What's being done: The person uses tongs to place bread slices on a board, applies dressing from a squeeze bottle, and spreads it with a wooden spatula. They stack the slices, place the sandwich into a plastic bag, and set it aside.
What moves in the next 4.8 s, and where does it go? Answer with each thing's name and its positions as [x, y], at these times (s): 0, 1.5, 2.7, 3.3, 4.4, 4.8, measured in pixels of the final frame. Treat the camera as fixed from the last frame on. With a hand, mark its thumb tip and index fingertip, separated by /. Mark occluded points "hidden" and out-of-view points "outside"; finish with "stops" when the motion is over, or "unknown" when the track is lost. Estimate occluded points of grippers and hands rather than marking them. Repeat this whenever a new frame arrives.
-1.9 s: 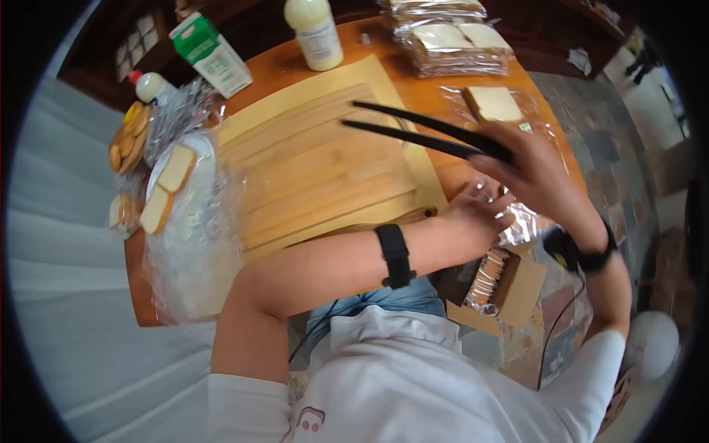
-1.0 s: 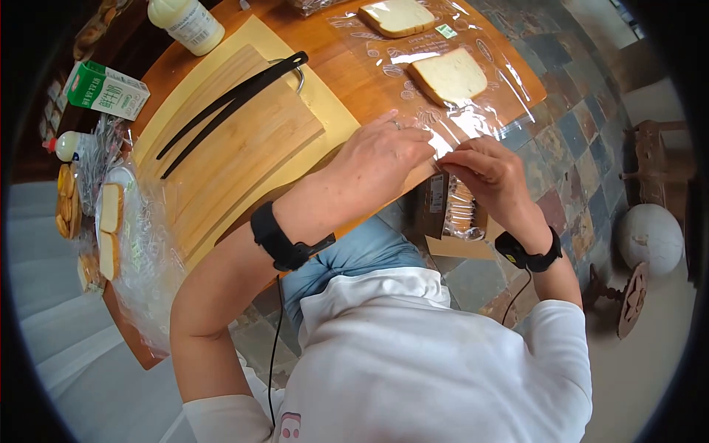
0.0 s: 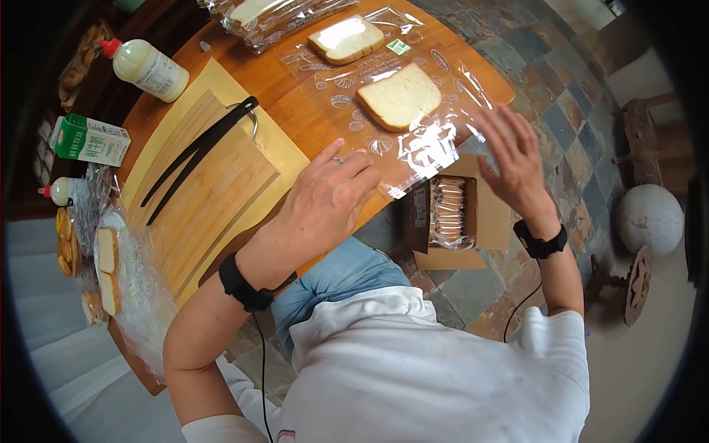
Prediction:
white bread sandwich: [400, 96] [400, 96] [381, 107] [365, 44] [322, 45] [166, 183]
clear printed plastic bag: [390, 91] [375, 89] [367, 74] [369, 45] [323, 45] [168, 178]
left hand: [367, 188]/[367, 183] [339, 130]/[335, 143] [362, 128]/[370, 84] [332, 44]/[334, 53] [332, 54]/[333, 78] [153, 176]/[165, 137]
right hand: [490, 152]/[488, 112] [467, 102]/[462, 107] [407, 122]/[383, 89] [413, 21]/[411, 28] [339, 68]/[329, 26] [166, 118]/[187, 74]

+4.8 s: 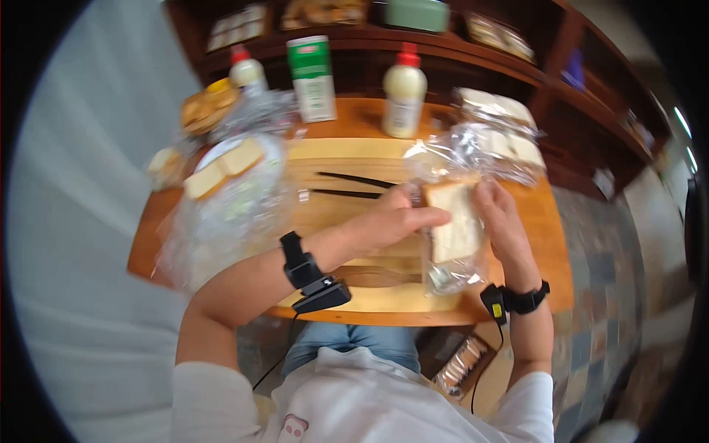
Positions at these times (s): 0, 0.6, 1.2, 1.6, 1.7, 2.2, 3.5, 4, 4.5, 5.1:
white bread sandwich: [453, 221] [143, 150] [154, 150] stops
clear printed plastic bag: [452, 219] [140, 152] [157, 153] [163, 156] stops
clear printed plastic bag: hidden hidden hidden hidden hidden [238, 227] [224, 226] [468, 219] [513, 259] [514, 250]
left hand: [446, 208]/[451, 192] [140, 150]/[144, 152] [148, 149]/[152, 158] [155, 149]/[139, 148] [167, 149]/[155, 140] [235, 231]/[234, 193] [202, 191]/[214, 191] [223, 199]/[232, 199] [243, 215]/[248, 215] [254, 232]/[262, 217]
right hand: [471, 190]/[473, 169] [316, 165]/[321, 163] [367, 186]/[375, 185] [372, 196]/[384, 193] [367, 203]/[380, 200] [371, 259]/[374, 243] [264, 236]/[270, 249] [501, 249]/[499, 250] [550, 286]/[547, 290] [515, 245]/[529, 214]

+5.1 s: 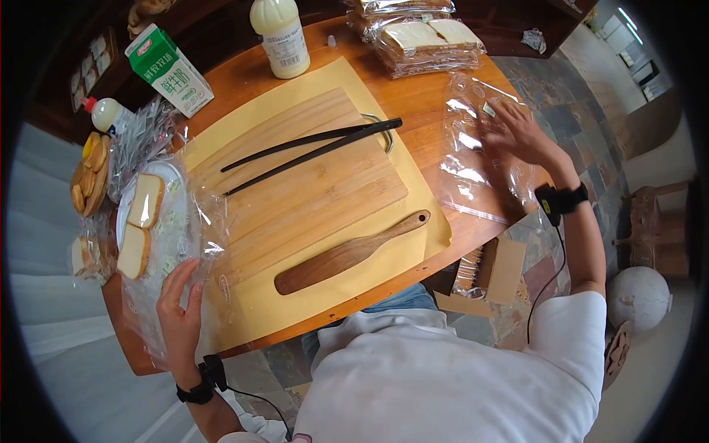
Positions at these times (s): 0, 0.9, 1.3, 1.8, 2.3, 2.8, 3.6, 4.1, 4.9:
black tongs: [310, 150] [296, 148] [272, 140] [291, 190] [257, 221] [215, 220] [255, 220] [250, 229] [272, 237]
clear printed plastic bag: [487, 150] [438, 132] stops
clear plastic sheet: [175, 235] [175, 235] [175, 235] [181, 244] [178, 251] [164, 264] [190, 264] [173, 254] [173, 254]
white bread slice: [145, 200] [145, 200] [145, 200] [145, 200] [145, 200] [145, 200] [145, 200] [145, 200] [188, 243]
left hand: [196, 285]/[193, 263] [215, 286]/[189, 260] [204, 284]/[179, 259] [210, 287]/[187, 266] [156, 261]/[150, 260] [109, 249]/[106, 253] [144, 247]/[133, 229] [142, 239]/[132, 227] [144, 233]/[136, 220]
right hand: [484, 141]/[486, 101] [348, 147]/[329, 125] [311, 166]/[313, 141] [315, 195]/[302, 172] [273, 232]/[283, 216] [192, 239]/[215, 250] [251, 238]/[270, 249] [237, 249]/[254, 260] [271, 255]/[286, 262]

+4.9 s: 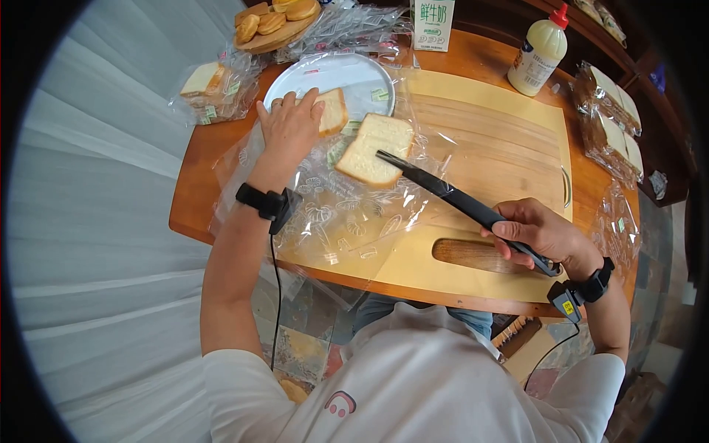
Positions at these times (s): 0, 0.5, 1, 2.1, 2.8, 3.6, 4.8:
black tongs: [468, 206] [472, 236] [580, 245] [562, 228] [580, 256] [554, 123] [530, 107]
white bread slice: [376, 151] [381, 190] [530, 195] [510, 163] [486, 162] [462, 147] [462, 147]
white bread slice: [376, 158] [373, 196] [521, 201] [512, 167] [531, 188] stops
large red-capped dressing bottle: [538, 55] [538, 55] [538, 55] [538, 55] [538, 55] [538, 55] [531, 111]
left hand: [319, 107]/[313, 90] [328, 100]/[321, 84] [497, 183]/[492, 158] [524, 169]/[505, 168] [480, 161]/[476, 165] [411, 203]/[420, 176] [565, 99]/[561, 128]
right hand: [494, 225]/[488, 238] [506, 258]/[503, 265] [611, 278]/[606, 274] [581, 268]/[569, 272] [588, 285]/[581, 284] [572, 149]/[576, 134] [559, 111]/[565, 77]

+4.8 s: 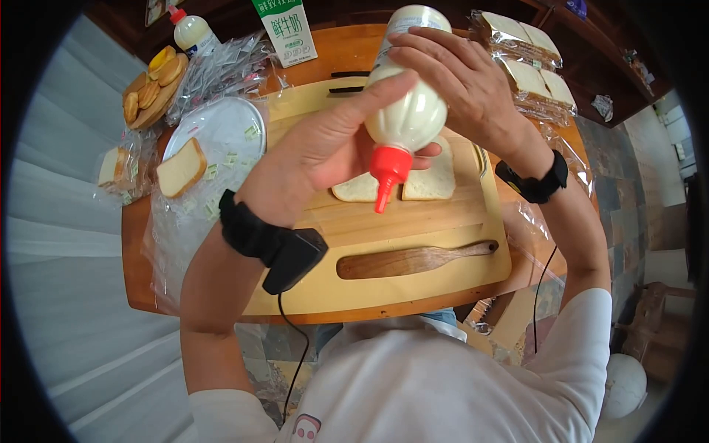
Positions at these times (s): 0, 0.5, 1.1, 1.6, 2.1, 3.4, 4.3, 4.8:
large red-capped dressing bottle: [407, 89] [534, 84] [530, 110] [521, 100] [534, 137] [503, 94] [504, 98] [504, 76]
left hand: [394, 70]/[424, 101] [472, 164]/[447, 52] [412, 204]/[411, 121] [410, 201]/[405, 123] [411, 201]/[401, 122] [411, 203]/[398, 125] unknown
right hand: [419, 81]/[397, 40] [498, 123]/[490, 83] [467, 143]/[498, 105] [460, 125]/[488, 96] [477, 152]/[501, 122] [439, 128]/[462, 95] [436, 133]/[461, 102] [447, 112]/[468, 87]

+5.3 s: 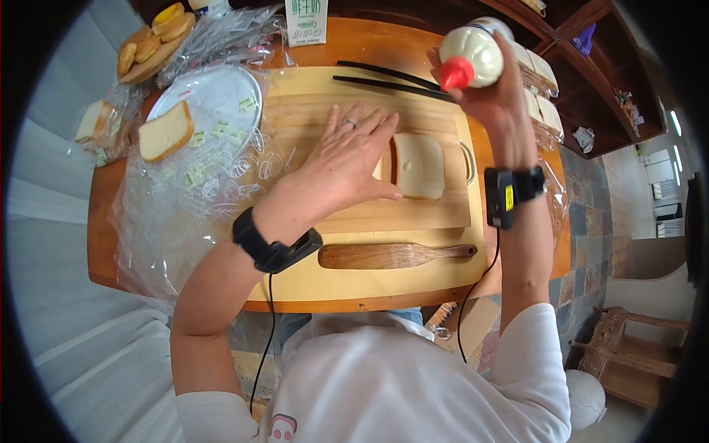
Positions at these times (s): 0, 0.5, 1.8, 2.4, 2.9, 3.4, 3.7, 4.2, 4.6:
large red-capped dressing bottle: [474, 54] [430, 29] [430, 46] stops
wooden spatula: [394, 256] [394, 256] [467, 186] [472, 160] [476, 184] [481, 188] [478, 180] [415, 160] [428, 213]
left hand: [393, 191]/[390, 115] [345, 182]/[335, 127] [400, 200]/[411, 123] unknown
right hand: [490, 36]/[457, 35] [450, 13]/outside [500, 201]/[489, 185] [496, 175]/[490, 160] [503, 190]/[494, 175] [504, 202]/[495, 184] [504, 197]/[497, 178] [453, 184]/[438, 162] [466, 243]/[447, 209]

